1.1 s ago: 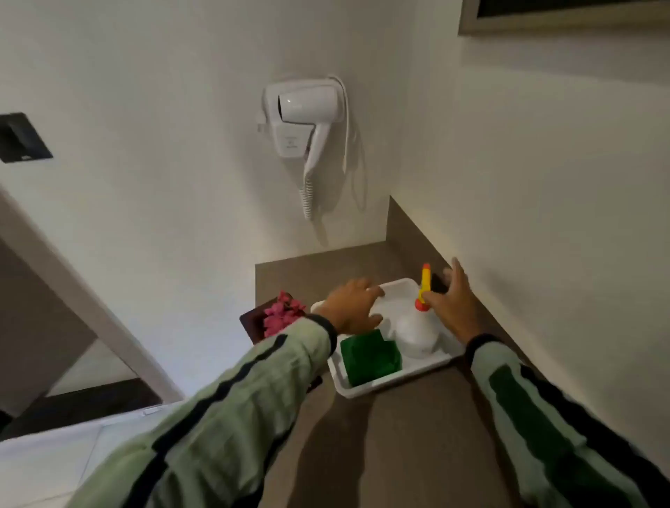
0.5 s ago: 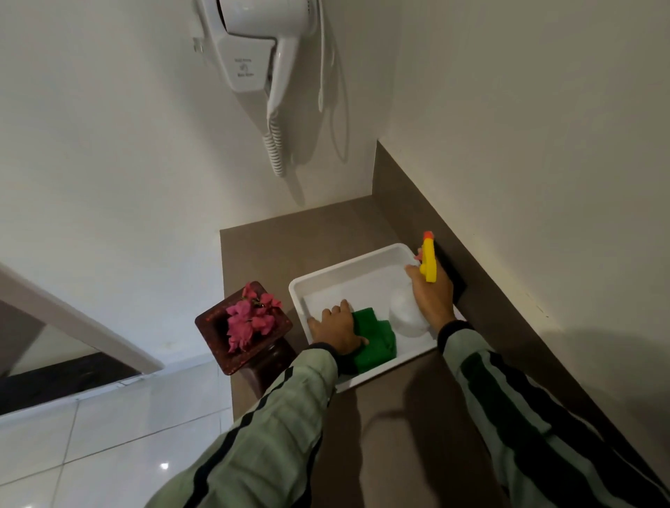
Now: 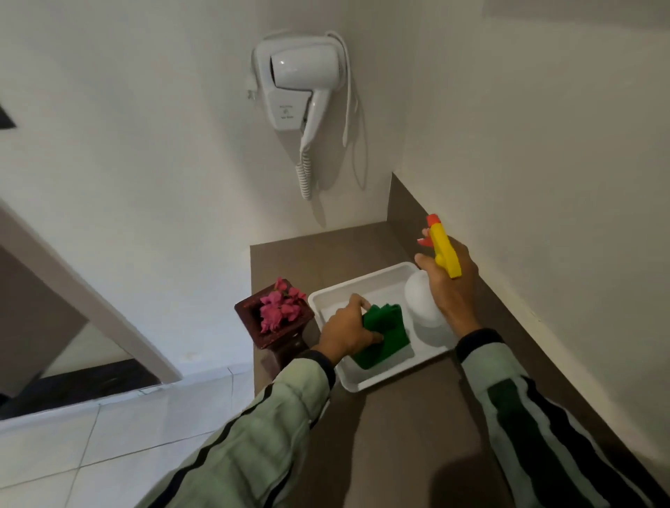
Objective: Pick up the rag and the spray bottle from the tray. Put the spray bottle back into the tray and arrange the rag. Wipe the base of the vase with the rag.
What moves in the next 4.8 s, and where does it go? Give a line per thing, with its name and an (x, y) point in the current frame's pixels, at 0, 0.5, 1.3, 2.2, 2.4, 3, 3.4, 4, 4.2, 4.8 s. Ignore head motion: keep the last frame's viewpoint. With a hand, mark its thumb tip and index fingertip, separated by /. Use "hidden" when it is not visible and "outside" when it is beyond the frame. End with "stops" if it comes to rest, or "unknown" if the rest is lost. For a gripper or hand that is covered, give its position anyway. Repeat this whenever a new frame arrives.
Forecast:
green rag: (381, 335) (269, 446) (260, 423) (312, 424) (312, 401) (293, 367) (266, 387) (273, 371) (277, 378) (265, 383)
white spray bottle with yellow nozzle: (430, 285) (381, 447) (410, 310) (412, 314) stops
left hand: (381, 339)/(368, 312) (272, 428)/(261, 422) (255, 406)/(251, 402) (282, 347)/(262, 300) (276, 354)/(262, 296) (270, 340)/(252, 282) (269, 336)/(251, 280) (260, 336)/(250, 282) stops
right hand: (418, 253)/(421, 234) (349, 387)/(343, 368) (396, 283)/(423, 256) (305, 430)/(308, 412) (305, 404)/(320, 383) (269, 391)/(308, 364) (260, 409)/(277, 381) (251, 392)/(287, 363) (267, 398)/(303, 366) (249, 402)/(279, 367)

